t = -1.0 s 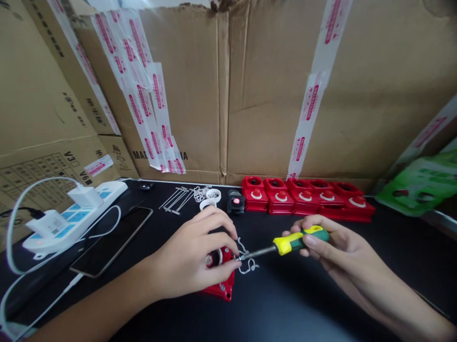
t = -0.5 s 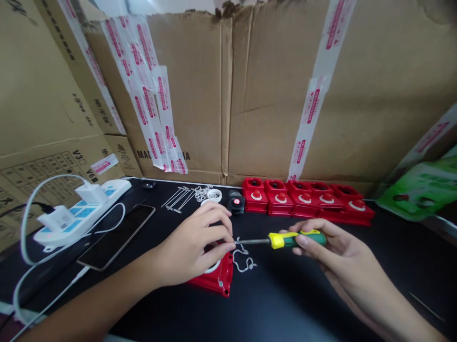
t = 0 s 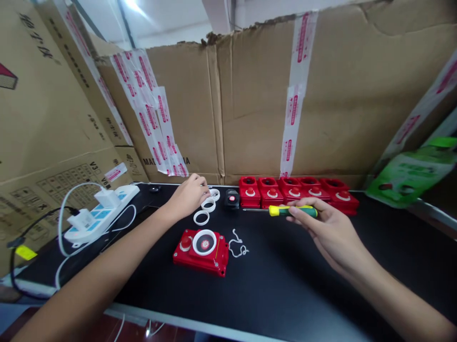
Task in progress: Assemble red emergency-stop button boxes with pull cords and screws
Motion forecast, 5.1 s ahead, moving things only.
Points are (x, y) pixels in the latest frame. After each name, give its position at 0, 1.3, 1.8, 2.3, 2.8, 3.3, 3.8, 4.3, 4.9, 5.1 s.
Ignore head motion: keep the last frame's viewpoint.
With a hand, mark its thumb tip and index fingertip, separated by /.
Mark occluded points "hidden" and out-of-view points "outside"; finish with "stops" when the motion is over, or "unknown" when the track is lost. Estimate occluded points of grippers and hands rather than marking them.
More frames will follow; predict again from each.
yellow and green screwdriver: (283, 211) (294, 201) (304, 196) (301, 197) (300, 198) (292, 216) (308, 202) (279, 180) (275, 202) (273, 203)
red button box with white ring: (201, 251) (201, 251) (201, 251) (201, 251) (201, 251) (207, 246) (234, 254) (241, 251) stops
white pull cord: (238, 246) hidden (207, 190) (197, 181) hidden hidden hidden hidden hidden hidden
left hand: (210, 193)/(207, 195) (225, 264)/(243, 260) (203, 187)/(206, 189) (198, 177)/(197, 171) (198, 182)/(195, 181) (197, 269)/(218, 236) (242, 278)/(248, 245) (251, 273)/(254, 241) (250, 269)/(254, 239) (249, 269)/(254, 239)
right hand: (291, 206)/(296, 204) (303, 198)/(309, 196) (314, 192)/(321, 190) (311, 192)/(319, 191) (309, 193)/(315, 189) (292, 198)/(291, 200) (308, 173)/(298, 171) (288, 149)/(277, 155) (302, 172)/(279, 189) (300, 174)/(276, 189)

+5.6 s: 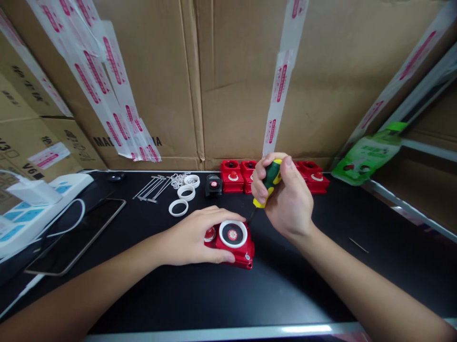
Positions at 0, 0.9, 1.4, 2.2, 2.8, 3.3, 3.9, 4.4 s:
yellow and green screwdriver: (266, 183) (249, 190) (247, 188) (249, 190) (252, 191) (252, 187) (251, 184) (252, 183)
left hand: (237, 264)/(245, 223) (232, 272)/(240, 233) (231, 264)/(240, 231) (229, 263)/(238, 230) stops
right hand: (285, 153)/(269, 167) (261, 171)/(244, 175) (260, 169)/(243, 176) (264, 171)/(245, 179) (276, 169)/(245, 177) (272, 164)/(243, 178) (261, 172)/(253, 188) (271, 162)/(242, 181)

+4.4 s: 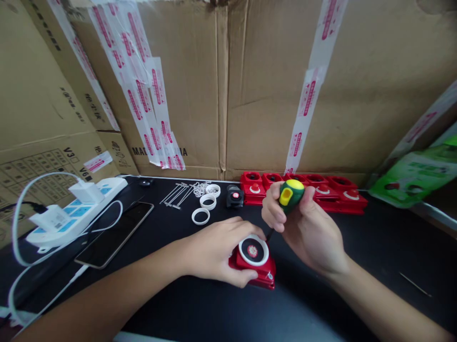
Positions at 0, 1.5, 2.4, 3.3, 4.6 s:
right hand: (308, 181)/(274, 198) (297, 191)/(281, 200) (298, 189)/(279, 204) (298, 188)/(273, 205) (306, 188)/(283, 205)

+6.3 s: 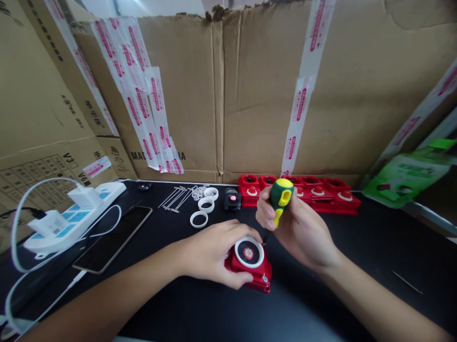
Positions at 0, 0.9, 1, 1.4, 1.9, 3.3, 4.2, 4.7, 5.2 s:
yellow and green screwdriver: (279, 202) (283, 196) (287, 196) (293, 194) (289, 191) (293, 190) (288, 192) (291, 190) (284, 196)
red button box with white ring: (246, 262) (245, 263) (245, 263) (244, 263) (238, 266) (237, 267) (237, 267) (237, 267) (242, 260)
long metal screw: hidden (266, 247) (266, 247) (263, 241) (258, 233) hidden hidden hidden hidden
left hand: (249, 284)/(260, 249) (249, 282)/(262, 247) (248, 282)/(263, 248) (249, 280)/(264, 248) (243, 223)/(261, 245) (202, 190)/(203, 189) (205, 188)/(203, 183) (211, 189)/(211, 191) (247, 286)/(258, 245)
right hand: (288, 186)/(267, 199) (294, 185)/(278, 196) (300, 181)/(274, 189) (314, 176)/(285, 179) (311, 174)/(288, 174) (309, 168)/(290, 168) (302, 171)/(285, 171) (302, 173)/(285, 176) (294, 176)/(277, 177)

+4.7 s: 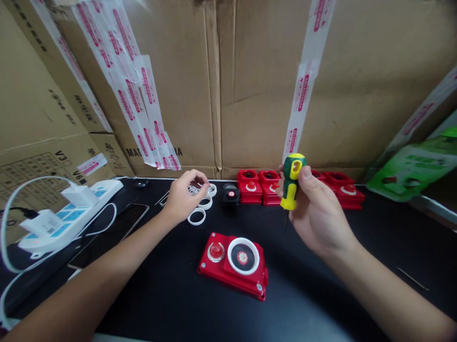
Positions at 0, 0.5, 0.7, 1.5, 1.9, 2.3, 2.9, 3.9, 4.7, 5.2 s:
yellow and green screwdriver: (291, 185) (284, 191) (298, 194) (308, 211) (309, 212) (307, 227) (319, 212) (303, 229) (284, 218) (276, 212)
red button box with white ring: (234, 265) (240, 258) (244, 251) (245, 247) stops
left hand: (208, 186)/(208, 187) (244, 285)/(256, 243) (252, 268)/(255, 234) (251, 272)/(257, 237) (251, 267)/(258, 236) (248, 266)/(256, 235) (245, 270)/(255, 235) stops
right hand: (303, 166)/(285, 170) (294, 169)/(276, 171) (312, 167)/(294, 185) (326, 170)/(311, 220) (327, 176)/(310, 225) (313, 197)/(299, 242) (333, 184)/(322, 227) (320, 205)/(296, 243) (305, 199)/(284, 211) (300, 184)/(276, 207)

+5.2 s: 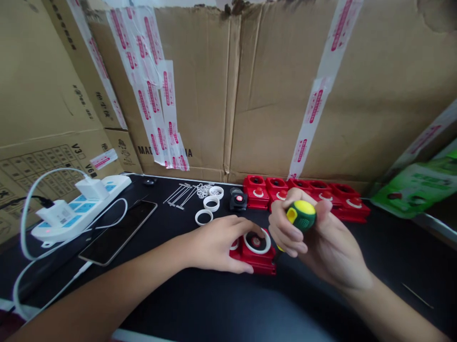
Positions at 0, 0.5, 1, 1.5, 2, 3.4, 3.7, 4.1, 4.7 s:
yellow and green screwdriver: (298, 219) (299, 223) (298, 220) (322, 229) (296, 212) (299, 210) (300, 215) (295, 210) (296, 211)
left hand: (252, 276)/(263, 238) (252, 271)/(261, 236) (250, 267)/(259, 234) (252, 268)/(261, 235) (251, 271)/(261, 235) (252, 270)/(261, 234) (251, 270)/(260, 234) (252, 269)/(258, 232) (251, 265)/(258, 232)
right hand: (323, 194)/(297, 215) (341, 217)/(288, 217) (328, 196)/(283, 216) (320, 191)/(305, 235) (318, 191)/(282, 210) (327, 195)/(294, 206) (324, 189)/(285, 209) (318, 194)/(290, 218) (312, 190)/(278, 211)

